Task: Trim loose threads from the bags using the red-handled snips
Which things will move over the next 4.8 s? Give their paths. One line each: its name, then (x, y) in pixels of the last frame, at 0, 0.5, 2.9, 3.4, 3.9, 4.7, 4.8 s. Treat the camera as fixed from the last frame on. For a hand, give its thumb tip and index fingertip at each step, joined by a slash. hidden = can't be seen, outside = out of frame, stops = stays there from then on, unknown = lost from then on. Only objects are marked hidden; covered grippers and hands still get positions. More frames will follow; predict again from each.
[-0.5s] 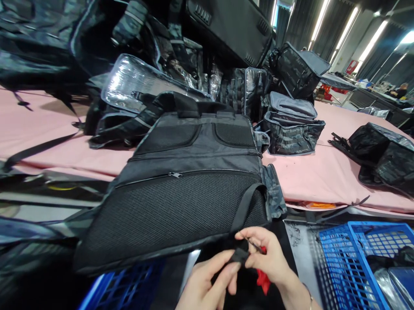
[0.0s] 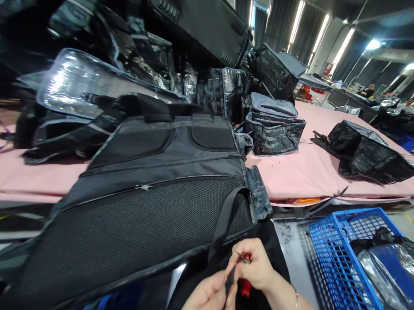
red-handled thread snips: (243, 257) (239, 256) (268, 216) (268, 222) (264, 217) (265, 217) (266, 214)
right hand: (228, 277)/(228, 275) (242, 253)/(245, 263) (266, 217)/(265, 213) (266, 224)/(265, 221) (264, 218)/(262, 216) (264, 217)/(262, 218) (265, 213)/(262, 213)

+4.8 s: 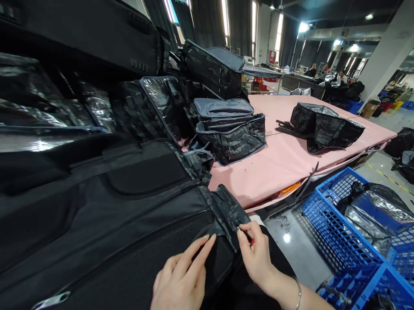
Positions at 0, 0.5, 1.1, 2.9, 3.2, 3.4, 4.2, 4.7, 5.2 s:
black and camouflage backpack: (118, 237) (113, 244) (105, 271) (74, 307) outside (83, 304) (205, 261) (224, 238) (222, 239)
red-handled thread snips: (243, 232) (235, 220) (239, 222) (232, 235) (236, 237) (247, 220) (215, 203) (176, 201) (170, 214)
left hand: (197, 262)/(211, 240) (197, 270)/(215, 245) (195, 274)/(216, 246) unknown
right hand: (242, 232)/(240, 232) (234, 220)/(234, 219) (230, 221)/(231, 222) (225, 240)/(233, 226) (228, 240)/(237, 224) (243, 230)/(248, 214) (209, 209)/(209, 208) (168, 208)/(173, 204) (167, 221)/(171, 215)

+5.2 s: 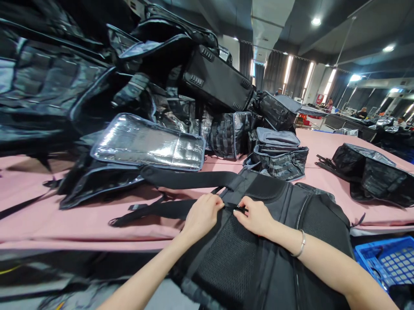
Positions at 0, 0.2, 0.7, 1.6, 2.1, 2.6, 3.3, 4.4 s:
black and camouflage backpack: (267, 248) (266, 249) (266, 248) (263, 246) (261, 236) (266, 231) (267, 232) hidden
red-handled thread snips: (239, 208) (236, 211) (239, 207) (236, 211) (266, 182) (261, 178) (255, 181) (256, 183)
left hand: (220, 203)/(219, 209) (217, 200)/(216, 207) (222, 206)/(221, 209) (220, 202)/(218, 209) (230, 176)/(233, 170) (247, 176)/(245, 179) (246, 175)/(244, 178) unknown
right hand: (236, 213)/(239, 209) (233, 216)/(236, 213) (238, 211)/(239, 209) (233, 215)/(235, 214) (262, 172)/(263, 176) (258, 178)/(260, 179) (252, 182)/(254, 183) (254, 183)/(255, 184)

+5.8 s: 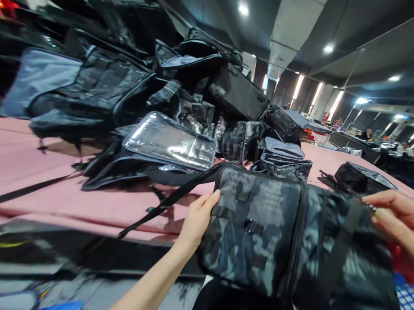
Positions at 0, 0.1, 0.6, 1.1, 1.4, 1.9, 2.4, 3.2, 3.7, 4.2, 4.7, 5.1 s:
black and camouflage backpack: (294, 241) (297, 220) (290, 203) (289, 208) (296, 207) (292, 211) (293, 209) (289, 209) (291, 209) (293, 210) (292, 209) (290, 209)
red-handled thread snips: (372, 209) (352, 222) (302, 193) (305, 202) (305, 200) (307, 202) (291, 201) (292, 199) (294, 201) (301, 200) (308, 203) (299, 202)
left hand: (222, 194)/(218, 205) (237, 182)/(236, 190) (227, 179)/(223, 185) (252, 176)/(251, 178) (270, 177)/(267, 178) (275, 189)/(275, 195) (283, 188)/(274, 192) (278, 194)/(272, 187) (281, 195)/(273, 189) (283, 197)/(275, 194) (285, 190)/(279, 191) (283, 188)/(277, 193)
right hand: (370, 214)/(364, 203) (353, 229)/(346, 218) (301, 196)/(299, 194) (303, 205)/(303, 203) (305, 205)/(304, 202) (306, 204)/(304, 202) (293, 207)/(292, 205) (294, 205)/(295, 203) (297, 205)/(297, 203) (301, 204)/(300, 202) (307, 206)/(305, 203) (303, 208)/(299, 208)

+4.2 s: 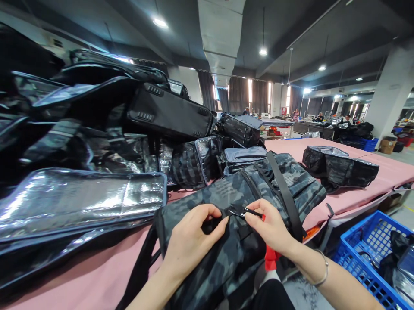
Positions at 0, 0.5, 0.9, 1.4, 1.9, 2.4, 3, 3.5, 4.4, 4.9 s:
black and camouflage backpack: (241, 226) (242, 224) (242, 224) (242, 224) (242, 226) (242, 226) (243, 227) (242, 227) (246, 220) (253, 212)
red-handled thread snips: (247, 212) (254, 212) (246, 215) (241, 214) (239, 215) (241, 216) (243, 218) (238, 218) (266, 195) (278, 200)
left hand: (225, 219)/(217, 218) (227, 209)/(225, 212) (227, 207)/(224, 214) (225, 207)/(223, 216) (225, 210)/(223, 217) (224, 210)/(221, 218) (222, 209)/(221, 219) (222, 210)/(221, 218) (158, 285)/(149, 262) (212, 295)/(217, 290)
right hand: (246, 217)/(247, 214) (252, 217)/(252, 212) (250, 219)/(250, 219) (246, 222)/(248, 221) (242, 223)/(246, 222) (243, 222)/(245, 220) (243, 222)/(243, 219) (240, 224)/(243, 222) (260, 195)/(260, 195) (275, 209)/(278, 196)

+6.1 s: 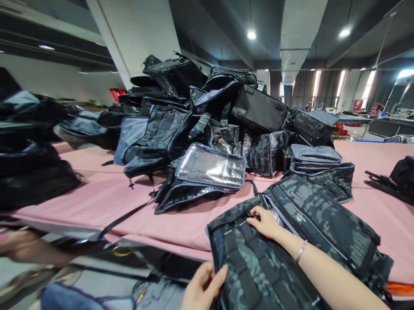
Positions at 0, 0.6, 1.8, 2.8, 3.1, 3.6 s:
red-handled thread snips: (255, 215) (253, 219) (236, 224) (243, 219) (242, 227) (242, 228)
left hand: (221, 262)/(213, 262) (233, 220)/(233, 219) (221, 232)/(221, 233) (227, 232)/(226, 232) (228, 235)/(228, 234) (229, 235)/(229, 235)
right hand: (247, 216)/(248, 214) (253, 221)/(248, 219) (243, 229)/(238, 224) (247, 224)/(245, 220) (248, 229)/(245, 226) (249, 230)/(246, 227)

